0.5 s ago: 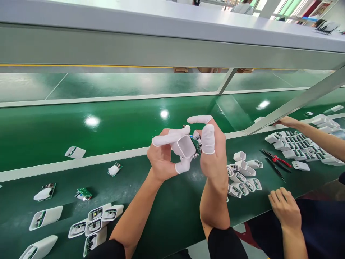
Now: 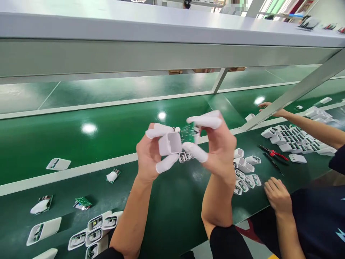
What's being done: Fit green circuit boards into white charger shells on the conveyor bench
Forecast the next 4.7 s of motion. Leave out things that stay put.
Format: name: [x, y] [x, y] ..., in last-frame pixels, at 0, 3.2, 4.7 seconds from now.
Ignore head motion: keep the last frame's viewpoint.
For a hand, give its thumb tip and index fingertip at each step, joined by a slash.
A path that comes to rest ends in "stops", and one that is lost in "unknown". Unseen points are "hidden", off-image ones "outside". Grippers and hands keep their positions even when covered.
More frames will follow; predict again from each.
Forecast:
white charger shell: [170, 144] outside outside
green circuit board: [189, 134] hidden [98, 255]
left hand: [183, 161]/[169, 135] outside outside
right hand: [182, 147]/[189, 124] outside [110, 236]/[106, 222]

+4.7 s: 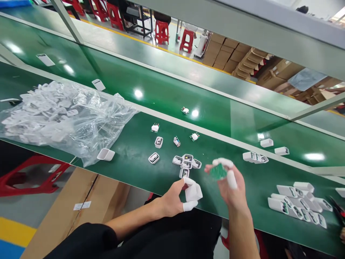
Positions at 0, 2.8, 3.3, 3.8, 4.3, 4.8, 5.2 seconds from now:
white charger shell: [194, 192] [249, 128] [225, 131] [243, 132] [256, 134] [248, 133] [251, 151]
green circuit board: [218, 172] [228, 163] stops
green circuit board: hidden [238, 127] [246, 131] [261, 137] [297, 153] [271, 140] [271, 148]
left hand: [196, 206]/[195, 191] [308, 147]/[248, 123] [248, 153]/[225, 122] [278, 167]/[247, 134] [287, 147]/[267, 144] [283, 156]/[252, 141] [266, 165]/[269, 157]
right hand: [228, 167]/[215, 159] [229, 122]/[236, 127] unknown

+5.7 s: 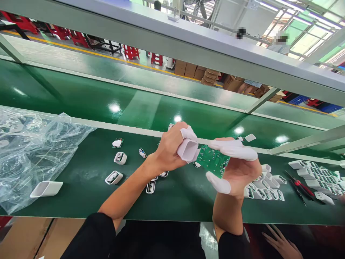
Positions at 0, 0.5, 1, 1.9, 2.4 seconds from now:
white charger shell: [188, 150] [186, 149] [186, 150] [190, 145] [193, 141]
green circuit board: [212, 160] [200, 160] [197, 159] [194, 147] hidden
left hand: [202, 150]/[195, 143] [198, 145]/[197, 144] [201, 148]/[198, 144] [205, 152]/[192, 143] [203, 149]/[198, 135]
right hand: [204, 172]/[220, 151] [189, 171]/[211, 152] [188, 168]/[207, 152] [189, 156]/[196, 137] [194, 149]/[195, 133]

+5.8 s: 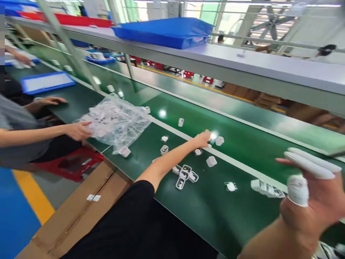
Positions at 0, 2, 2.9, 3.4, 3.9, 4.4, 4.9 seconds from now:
white charger shell: hidden [185, 207] [174, 197] [174, 201] [177, 212] [172, 198] [184, 200]
green circuit board: hidden [198, 195] [197, 209] [197, 214] [193, 205] [184, 198] [198, 213]
left hand: [209, 146]/[212, 140] [194, 200]/[198, 194] [173, 211]/[175, 188] [183, 209]/[173, 197] [190, 215]/[189, 205] [184, 205]/[180, 199] [183, 216]/[191, 194]

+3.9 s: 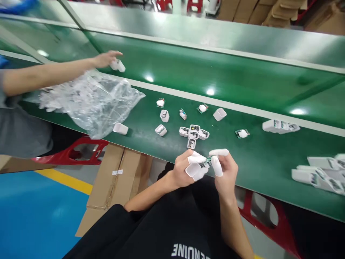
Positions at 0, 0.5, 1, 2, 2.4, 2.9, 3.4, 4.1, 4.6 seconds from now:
white charger shell: [195, 170] [186, 160] [200, 160] [202, 162] [202, 162] [204, 163] [219, 160] [228, 160] [240, 170]
green circuit board: [209, 160] [197, 156] [219, 169] [214, 169] [214, 170] [207, 163] hidden hidden hidden
left hand: [209, 170]/[206, 162] [200, 164]/[194, 158] [201, 172]/[207, 153] [208, 174]/[214, 153] [208, 175]/[213, 155] [208, 173]/[209, 159] [218, 174]/[214, 158] [230, 172]/[222, 158] [240, 172]/[231, 162]
right hand: [211, 156]/[210, 155] [201, 164]/[196, 153] [211, 178]/[223, 162] [206, 178]/[220, 164] [205, 176]/[219, 164] [204, 175]/[211, 159] [228, 165]/[218, 154] [228, 159]/[226, 156] [243, 172]/[235, 162]

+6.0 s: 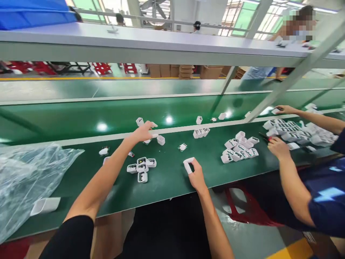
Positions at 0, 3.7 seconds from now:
left hand: [155, 135]/[155, 129] [160, 124]/[148, 122]
right hand: [184, 163]/[183, 164] [157, 108]/[155, 109]

